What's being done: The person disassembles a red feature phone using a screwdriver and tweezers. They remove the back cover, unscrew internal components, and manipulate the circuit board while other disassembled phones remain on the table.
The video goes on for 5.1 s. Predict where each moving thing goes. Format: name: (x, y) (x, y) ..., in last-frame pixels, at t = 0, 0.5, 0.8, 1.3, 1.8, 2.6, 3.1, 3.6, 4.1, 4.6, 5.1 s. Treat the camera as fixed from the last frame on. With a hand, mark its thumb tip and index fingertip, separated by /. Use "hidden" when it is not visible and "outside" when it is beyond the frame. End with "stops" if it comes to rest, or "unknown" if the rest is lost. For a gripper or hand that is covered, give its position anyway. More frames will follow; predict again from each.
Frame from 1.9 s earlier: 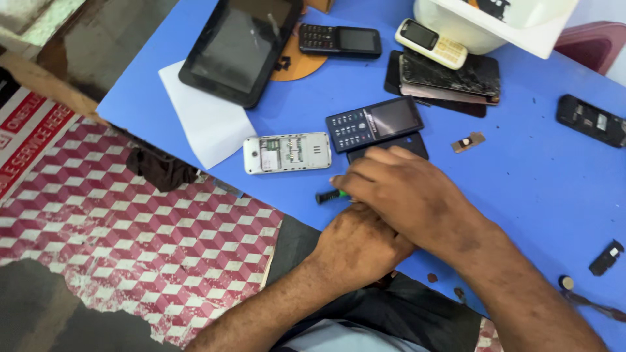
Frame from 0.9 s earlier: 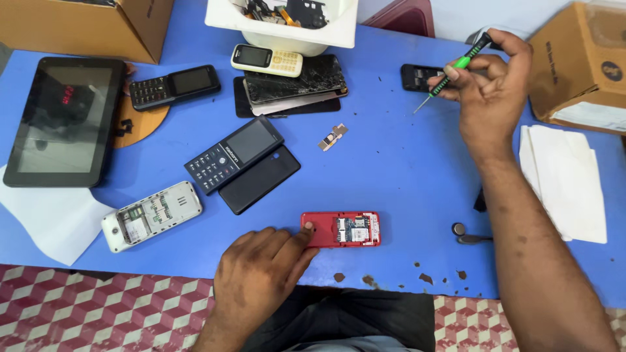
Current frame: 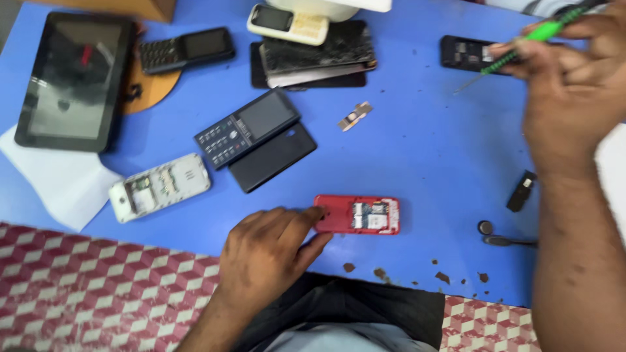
green and black screwdriver: (533, 39) (460, 180) (429, 199) (426, 199) (427, 197) (426, 201) (429, 203) (432, 201) (432, 207) (433, 214) (438, 217)
left hand: (329, 235)/(318, 211) (333, 240)/(317, 214) (345, 242)/(323, 212) (341, 235)/(323, 218) (341, 229)/(324, 218) (337, 227)/(325, 221) (335, 227)/(324, 222) (336, 227)/(326, 221) (336, 229)/(327, 223) (337, 230)/(331, 221) (338, 232)/(329, 226)
right hand: (538, 61)/(582, 29) (459, 192)/(490, 178) (425, 199)/(495, 191) (419, 200)/(488, 191) (420, 197)/(486, 193) (418, 202)/(486, 194) (422, 202)/(491, 197) (423, 201)/(492, 194) (424, 209)/(492, 200) (427, 217)/(493, 211) (436, 220)/(501, 214)

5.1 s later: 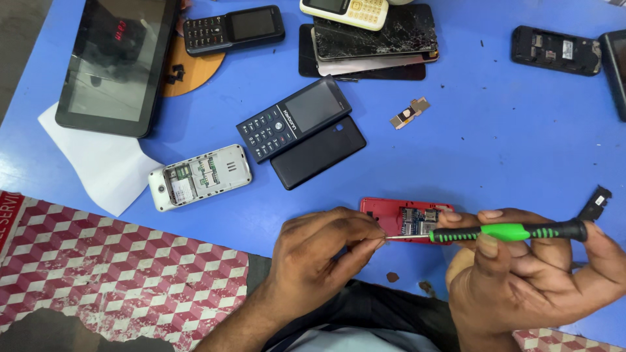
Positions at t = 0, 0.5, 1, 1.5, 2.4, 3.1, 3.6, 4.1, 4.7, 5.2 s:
left hand: (380, 241)/(371, 234) (385, 245)/(375, 237) (385, 247)/(378, 239) (388, 248)/(380, 242) (387, 246)/(380, 238) (387, 249)/(379, 240) (383, 249)/(378, 242) (385, 254)/(378, 246) (383, 251)/(375, 226) (336, 239)/(319, 235)
right hand: (494, 237)/(576, 237) (502, 242)/(580, 246) (496, 247)/(571, 248) (495, 252)/(568, 243) (493, 250)/(567, 238) (493, 248)/(564, 240) (477, 249)/(562, 244) (479, 239)/(539, 234) (484, 241)/(550, 239) (484, 251)/(554, 242)

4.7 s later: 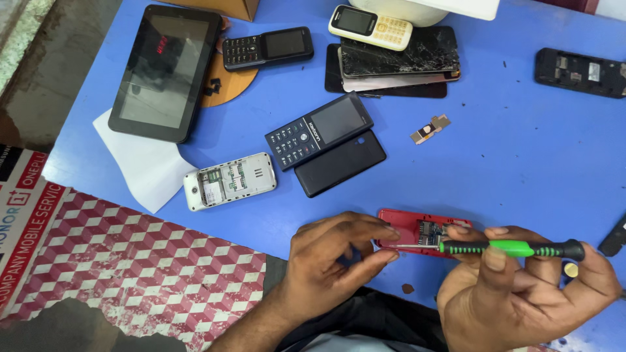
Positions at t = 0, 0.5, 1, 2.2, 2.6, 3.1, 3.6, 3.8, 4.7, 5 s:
green and black screwdriver: (500, 248) (519, 253) (471, 253) (423, 241) (414, 239) (399, 235) (374, 231) (378, 239) (398, 261) (418, 264)
red feature phone: (424, 234) (424, 234) (424, 234) (424, 234) (424, 234) (424, 234) (420, 210) (423, 212) (422, 208) (415, 206)
left hand: (394, 257)/(388, 233) (350, 243)/(333, 239) (341, 222)/(323, 223) (330, 223)/(318, 226) (330, 223)/(318, 227) (331, 223)/(318, 228) (361, 245)/(365, 214) (365, 250)/(372, 218) (361, 251)/(366, 233) (356, 266)/(367, 247)
right hand: (497, 253)/(568, 256) (499, 265)/(573, 260) (516, 231)/(481, 221) (446, 245)/(467, 260) (437, 240)/(455, 257) (407, 232)/(428, 241) (371, 236)/(386, 213) (381, 241)/(377, 214) (386, 257)/(400, 237) (400, 261)/(426, 244)

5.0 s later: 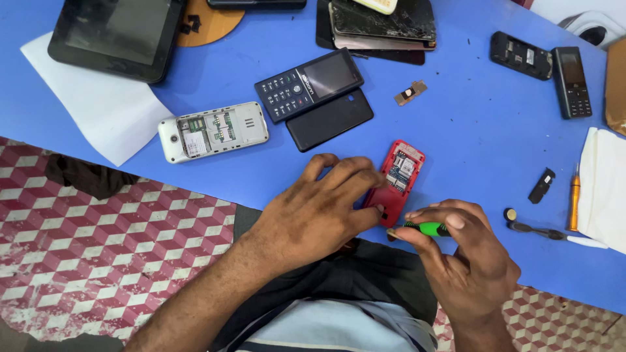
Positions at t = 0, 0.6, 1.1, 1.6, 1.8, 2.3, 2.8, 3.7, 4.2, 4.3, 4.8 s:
green and black screwdriver: (427, 229) (437, 228) (436, 241) (445, 237) (438, 239) (432, 241) (427, 242) (436, 239) stops
red feature phone: (395, 184) (392, 185) (392, 186) (389, 188) (389, 188) (388, 188) (387, 188) (388, 188) (385, 187) stops
left hand: (355, 238)/(367, 219) (368, 239)/(377, 223) (369, 231)/(381, 224) (373, 233)/(378, 227) (374, 233)/(378, 228) (372, 232)/(374, 227) (374, 231)/(371, 228) stops
right hand: (399, 230)/(451, 207) (418, 243)/(455, 210) (419, 252)/(450, 233) (418, 238)/(466, 219) (420, 251)/(460, 235) (419, 244)/(458, 231) (418, 244)/(451, 238) (418, 242)/(460, 231) (414, 235)/(456, 228) (417, 238)/(455, 228) (420, 233)/(460, 228)

